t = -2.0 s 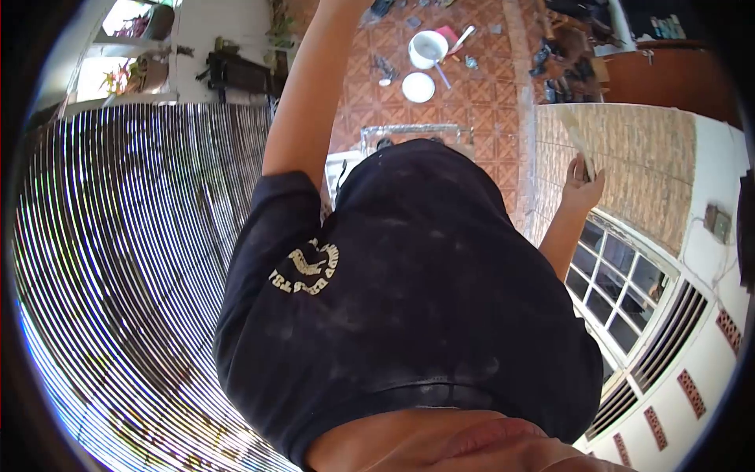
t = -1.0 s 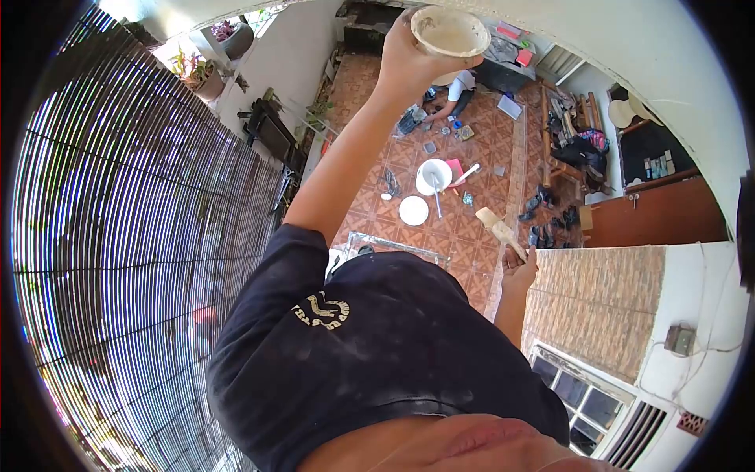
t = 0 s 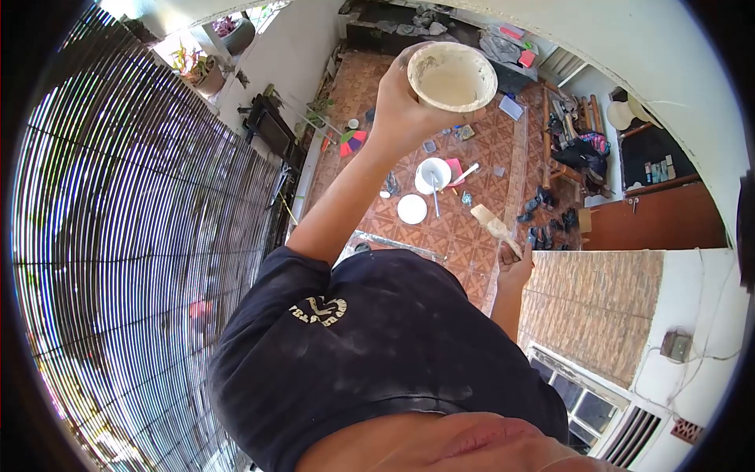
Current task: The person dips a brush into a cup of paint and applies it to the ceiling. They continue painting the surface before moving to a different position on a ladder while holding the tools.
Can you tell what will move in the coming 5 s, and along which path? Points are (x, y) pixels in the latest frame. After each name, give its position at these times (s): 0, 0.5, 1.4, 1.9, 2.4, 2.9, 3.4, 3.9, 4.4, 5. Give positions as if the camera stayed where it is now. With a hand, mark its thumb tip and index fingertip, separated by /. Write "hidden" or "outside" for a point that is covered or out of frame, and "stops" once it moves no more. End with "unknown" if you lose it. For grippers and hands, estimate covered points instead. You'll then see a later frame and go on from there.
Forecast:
plastic paint cup: (452, 79) (346, 194) (238, 262) (214, 320) (246, 425) (297, 463) (299, 466) (309, 468) (310, 467) (259, 418)
paintbrush with red handle: (498, 230) (461, 194) (372, 172) (322, 208) (230, 331) hidden hidden hidden hidden (283, 229)
left hand: (481, 114)/(446, 54) (367, 214)/(332, 175) (260, 261)/(232, 251) (230, 311)/(209, 315) (248, 415)/(236, 430) (294, 457)/(290, 469) (296, 458)/outside (306, 459)/outside (309, 457)/outside (266, 401)/(249, 420)
right hand: (530, 244)/(518, 242) (492, 203)/(479, 200) (391, 188)/(383, 188) (340, 215)/(345, 216) (234, 334)/(228, 328) (215, 383)/(213, 375) (226, 394)/(226, 383) (242, 379)/(243, 371) (250, 369)/(247, 360) (301, 225)/(300, 224)

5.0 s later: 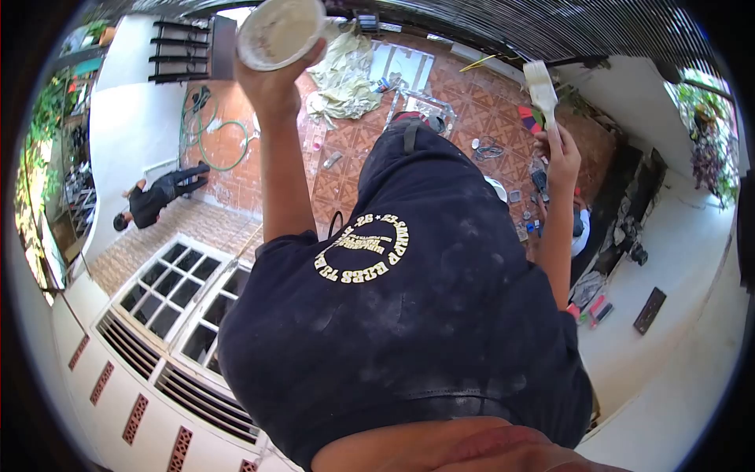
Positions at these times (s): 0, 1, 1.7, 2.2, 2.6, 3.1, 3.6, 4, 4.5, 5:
plastic paint cup: (282, 33) (594, 249) (567, 303) (618, 246) (600, 207) (613, 214) (618, 219) (624, 212) (667, 201) (702, 249)
paintbrush with red handle: (546, 103) (596, 335) (572, 373) (624, 314) (602, 258) (632, 242) (639, 247) (645, 245) (675, 275) (707, 332)
left hand: (321, 46)/(273, 15) (575, 271)/(604, 243) (547, 315)/(580, 301) (596, 268)/(631, 248) (590, 227)/(610, 207) (599, 228)/(626, 212) (602, 230)/(631, 216) (607, 222)/(637, 207) (655, 221)/(673, 212) (694, 261)/(704, 257)
right hand: (552, 130)/(546, 123) (575, 376)/(579, 361) (572, 412)/(570, 396) (636, 355)/(634, 344) (630, 295)/(617, 287) (646, 265)/(639, 259) (647, 260)/(641, 259) (655, 267)/(649, 262) (680, 321)/(673, 303) (700, 378)/(698, 363)

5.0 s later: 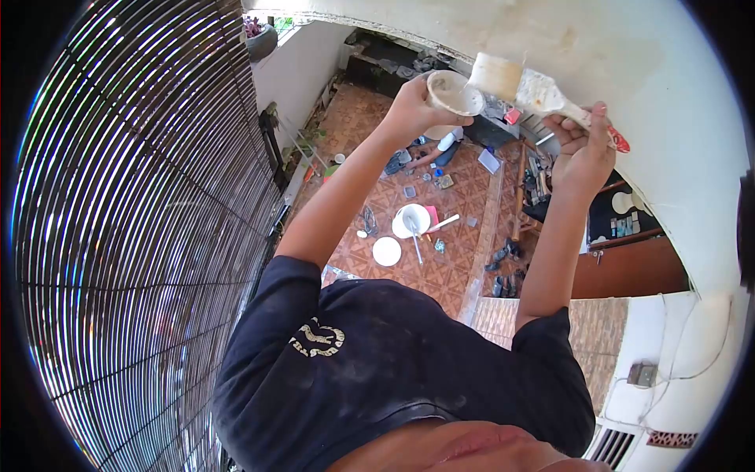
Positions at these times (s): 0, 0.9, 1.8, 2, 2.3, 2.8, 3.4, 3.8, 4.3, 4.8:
paintbrush with red handle: (547, 97) (505, 95) (502, 99) (604, 26) (515, 68) (654, 53) (528, 35) (519, 46) (646, 61) (512, 112)
right hand: (600, 108)/(581, 109) (512, 132)/(515, 117) (506, 128)/(509, 111) (592, 39)/(595, 17) (519, 111)/(512, 91) (587, 13)/(599, 6) (548, 67)/(548, 48) (527, 99)/(520, 71) (598, 8)/(617, 5) (515, 144)/(515, 126)

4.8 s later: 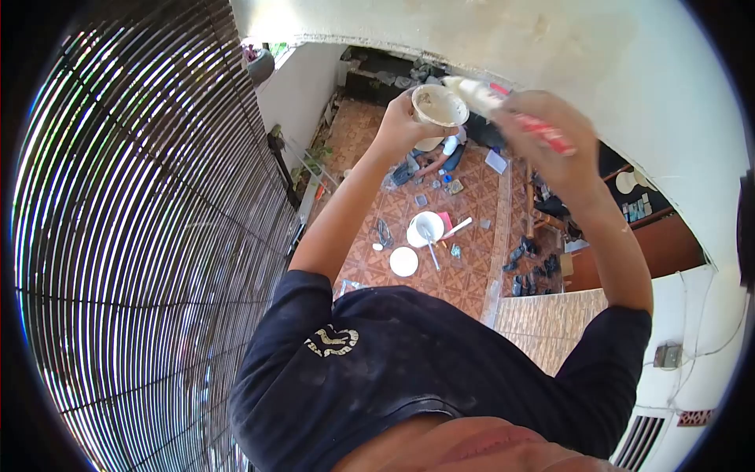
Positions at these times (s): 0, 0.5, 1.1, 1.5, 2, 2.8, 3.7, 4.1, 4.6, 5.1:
plastic paint cup: (438, 111) (463, 188) (470, 207) (468, 198) (489, 144) (496, 112) (500, 113) (500, 119) stops
paintbrush with red handle: (495, 105) (512, 173) (500, 199) (515, 190) (555, 138) (571, 117) (547, 116) (640, 86) (539, 130) (575, 91)
left hand: (454, 133)/(444, 101) (474, 217)/(465, 165) (479, 236)/(473, 185) (477, 226)/(469, 178) (499, 167)/(493, 130) (510, 136)/(502, 103) (513, 138)/(506, 108) stops
right hand: (503, 134)/(501, 118) (538, 148)/(531, 148) (509, 181)/(508, 186) (532, 168)/(526, 173) (592, 130)/(582, 132) (611, 123)/(603, 119) (551, 152)/(554, 141) (611, 61)/(621, 60) (544, 158)/(547, 144) (572, 123)/(581, 116)

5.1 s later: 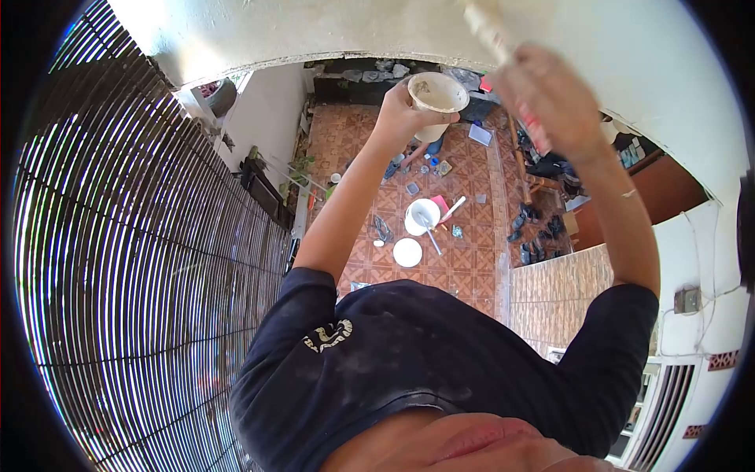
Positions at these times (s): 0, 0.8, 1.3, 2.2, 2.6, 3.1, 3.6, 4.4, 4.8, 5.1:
plastic paint cup: (436, 100) (444, 108) (437, 108) (424, 109) (414, 123) (406, 127) (424, 197) (487, 231) (495, 236) (507, 232)
paintbrush with red handle: (500, 47) (520, 53) (566, 1) outside (422, 68) (419, 21) (481, 198) (530, 218) (536, 216) (567, 209)
left hand: (455, 121)/(442, 89) (462, 129)/(452, 96) (453, 128)/(440, 97) (444, 130)/(431, 96) (428, 143)/(417, 108) (421, 146)/(408, 115) (442, 216)/(430, 182) (502, 250)/(480, 211) (510, 255)/(488, 216) (522, 253)/(498, 211)
right hand: (508, 85)/(512, 75) (517, 91)/(524, 74) outside outside (439, 94)/(436, 78) (437, 88)/(418, 70) (516, 195)/(507, 198) (566, 211)/(553, 221) (569, 211)/(556, 216) (600, 197)/(590, 203)

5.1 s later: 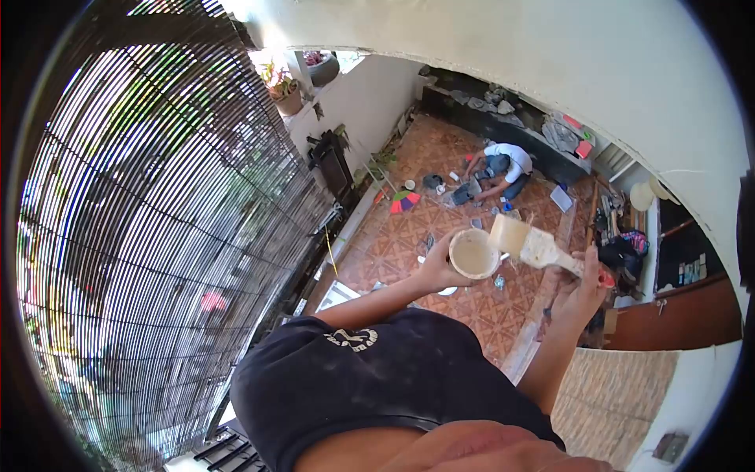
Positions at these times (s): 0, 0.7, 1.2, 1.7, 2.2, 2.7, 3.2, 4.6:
plastic paint cup: (474, 254) (489, 261) (493, 255) (513, 197) (528, 131) (522, 126) (517, 140) (509, 139)
paintbrush with red handle: (545, 251) (521, 256) (531, 250) (575, 198) (611, 105) (624, 99) (545, 109) (527, 141)
left hand: (481, 283)/(475, 230) (491, 292)/(487, 230) (495, 284)/(492, 226) (520, 223)/(514, 172) (539, 158)/(535, 119) (532, 149)/(532, 114) (524, 163)/(528, 129) (518, 161)/(520, 126)
right hand: (591, 251)/(579, 256) (538, 230)/(536, 239) (552, 223)/(547, 235) (628, 194)/(612, 200) (672, 114)/(657, 114) (593, 80)/(604, 67) (542, 131)/(553, 125) (511, 176)/(523, 162)

